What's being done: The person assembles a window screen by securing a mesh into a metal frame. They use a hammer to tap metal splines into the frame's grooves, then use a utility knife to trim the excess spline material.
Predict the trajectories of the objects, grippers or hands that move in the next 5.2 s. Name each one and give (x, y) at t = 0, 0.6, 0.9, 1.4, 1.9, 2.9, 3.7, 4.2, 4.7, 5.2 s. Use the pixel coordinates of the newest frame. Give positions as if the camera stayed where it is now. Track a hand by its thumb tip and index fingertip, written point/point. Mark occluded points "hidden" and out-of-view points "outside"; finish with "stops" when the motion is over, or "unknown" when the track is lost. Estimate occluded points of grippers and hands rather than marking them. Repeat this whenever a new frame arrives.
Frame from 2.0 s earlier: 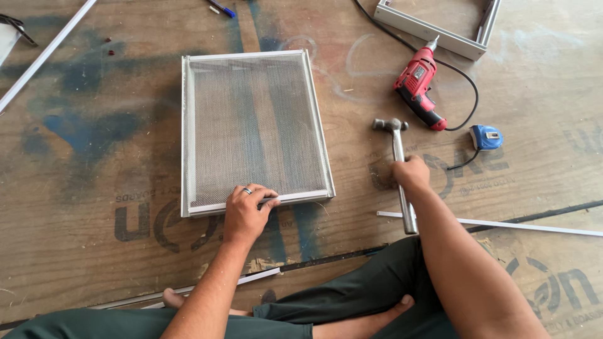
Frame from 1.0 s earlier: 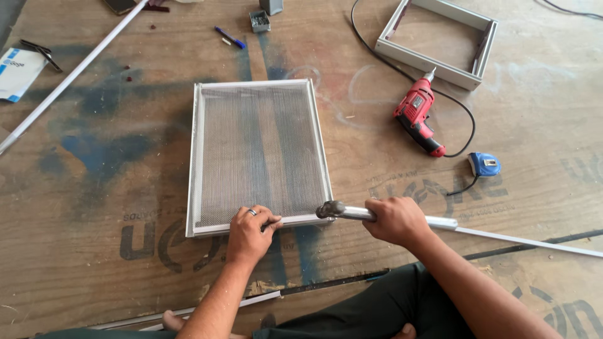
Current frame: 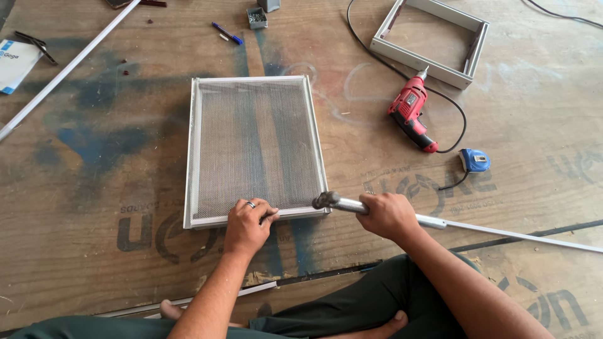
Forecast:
ball-peen hammer with metal handle: (375, 211) (358, 211) (348, 214) (338, 215) (327, 213) (287, 212) (254, 219) (359, 186) (373, 167) (381, 155)
left hand: (277, 216)/(272, 213) (275, 216)/(272, 212) (260, 217)/(259, 212) (251, 219)/(249, 214) (235, 222)/(233, 215) (194, 215)/(177, 212) (172, 214)/(178, 215) (273, 166)/(255, 141) (281, 114)/(267, 93) (190, 136)/(179, 132)
right hand: (361, 211)/(369, 211) (339, 212)/(345, 210) (330, 216)/(335, 214) (317, 217)/(323, 215) (309, 215)/(312, 214) (268, 218)/(273, 216) (237, 221)/(240, 223) (336, 171)/(345, 176) (357, 147)/(370, 145) (327, 154)/(328, 150)

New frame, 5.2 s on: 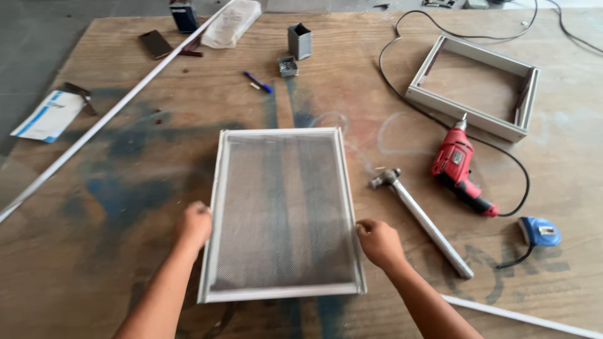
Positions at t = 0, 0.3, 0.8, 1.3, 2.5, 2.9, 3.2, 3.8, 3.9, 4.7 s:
metal window frame with mesh screen: (282, 211) (255, 216) (269, 203) stops
short white spline strip: outside outside outside (260, 306) (272, 260) stops
left hand: (213, 200)/(202, 194) (208, 268)/(213, 268) (161, 278)/(157, 274) (159, 270)/(162, 271) (160, 271)/(160, 268) (164, 271)/(161, 271) (168, 268)/(166, 268) (166, 269)/(164, 268) (165, 269)/(164, 268) (168, 265)/(168, 266)
right hand: (361, 223)/(362, 217) (327, 196)/(323, 192) outside (334, 310)/(332, 306) (344, 275)/(341, 267) (348, 275)/(346, 265) (373, 267)/(372, 260) (370, 263)/(372, 262) stops

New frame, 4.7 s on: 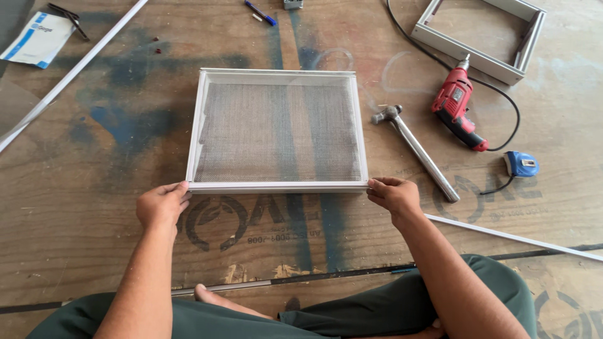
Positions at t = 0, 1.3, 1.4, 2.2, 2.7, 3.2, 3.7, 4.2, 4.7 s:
ball-peen hammer with metal handle: (420, 153) (420, 153) (420, 153) (421, 151) (447, 172) (432, 189) (427, 187) (413, 183) (389, 185)
left hand: (188, 177)/(188, 179) (198, 180)/(191, 177) (229, 178)/(227, 174) (328, 184)/(327, 180) (330, 184)/(330, 180) (330, 184)/(329, 181) (329, 183)/(329, 182) (325, 184)/(326, 182) (287, 184)/(285, 178)
right hand: (371, 181)/(371, 182) (373, 181)/(373, 182) (372, 181)/(373, 182) (411, 156)/(426, 141) (422, 167)/(430, 161) (410, 181)/(414, 177) (404, 179)/(408, 177) (392, 175)/(398, 175) (368, 178)/(371, 177)

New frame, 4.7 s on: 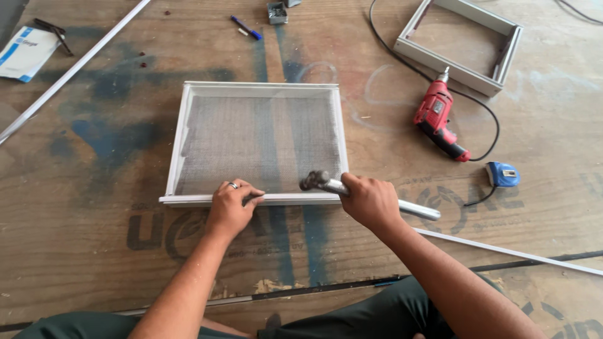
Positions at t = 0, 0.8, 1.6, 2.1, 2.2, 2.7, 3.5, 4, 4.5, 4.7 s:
metal window frame with mesh screen: (258, 142) (258, 142) (258, 142) (258, 142) (258, 142) (258, 142) (258, 142) (243, 133) (242, 131) (240, 143)
ball-peen hammer with metal handle: (369, 197) (339, 196) (303, 195) (279, 192) (268, 192) (234, 193) (257, 176) (402, 197) (402, 192) (402, 192)
short white spline strip: (256, 198) (258, 197) (254, 198) (250, 200) (247, 199) (250, 200) (252, 200) (228, 185) (222, 178) (181, 164)
left hand: (266, 197)/(263, 192) (253, 198)/(250, 193) (204, 198)/(201, 193) (167, 189)/(155, 184) (162, 188)/(153, 185) (147, 189)/(150, 189) (148, 194)/(149, 201) (156, 161)/(120, 163) (211, 147)/(170, 150) (190, 112)/(162, 107)
right hand: (347, 190)/(349, 189) (314, 192)/(315, 191) (279, 189)/(282, 192) (253, 186)/(255, 188) (247, 184)/(250, 186) (223, 189)/(225, 189) (246, 174)/(257, 164) (383, 164)/(401, 172) (319, 88)/(331, 84) (328, 146)/(335, 158)

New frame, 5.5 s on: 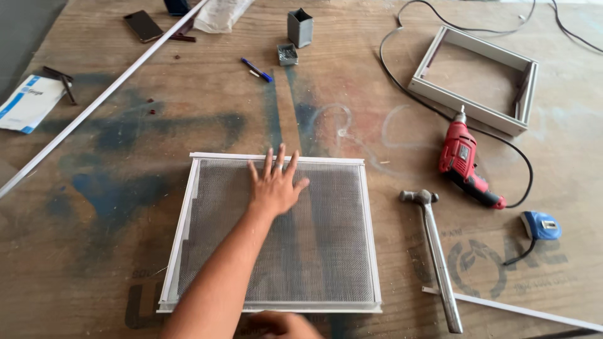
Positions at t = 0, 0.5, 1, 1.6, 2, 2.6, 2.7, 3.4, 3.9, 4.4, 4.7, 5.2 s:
left hand: (311, 178)/(300, 149) (319, 222)/(306, 189) (258, 266)/(244, 231) (214, 288)/(179, 250) (180, 310)/(171, 301) outside outside outside outside outside outside outside
right hand: (264, 328)/(255, 320) (368, 255)/(360, 246) (360, 259)/(372, 234) (314, 265)/(318, 233) (372, 283)/(385, 258) (421, 274)/(421, 262) (422, 273)/(420, 262) outside outside outside outside outside/(328, 328)

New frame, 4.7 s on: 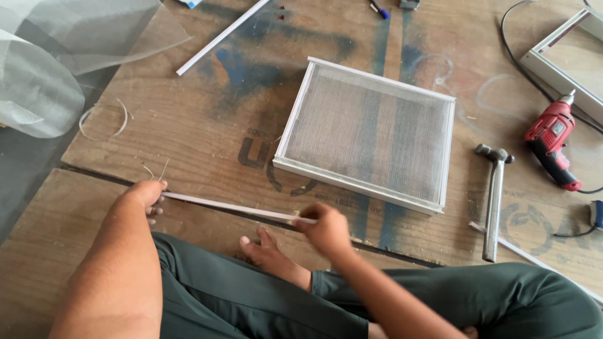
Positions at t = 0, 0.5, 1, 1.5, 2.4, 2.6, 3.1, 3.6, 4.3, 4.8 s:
short white spline strip: (241, 209) (325, 204) (367, 215) (367, 215) (367, 215) (367, 215) (367, 215) (367, 215) hidden hidden
left hand: (173, 178)/(169, 192) (314, 198)/(313, 178) (415, 203)/(434, 172) (424, 185)/(441, 166) (356, 177)/(362, 167) (356, 175)/(360, 167) (349, 177)/(351, 174) (311, 93)/(301, 77) (322, 45)/(318, 34) (317, 53)/(314, 43)
right hand: (296, 219)/(298, 216) (395, 206)/(395, 200) (435, 205)/(445, 185) (438, 200)/(441, 179) (382, 192)/(383, 169) (379, 191)/(378, 174) (363, 183)/(362, 165) (464, 142)/(474, 136) (455, 87)/(455, 79) (455, 90)/(453, 81)

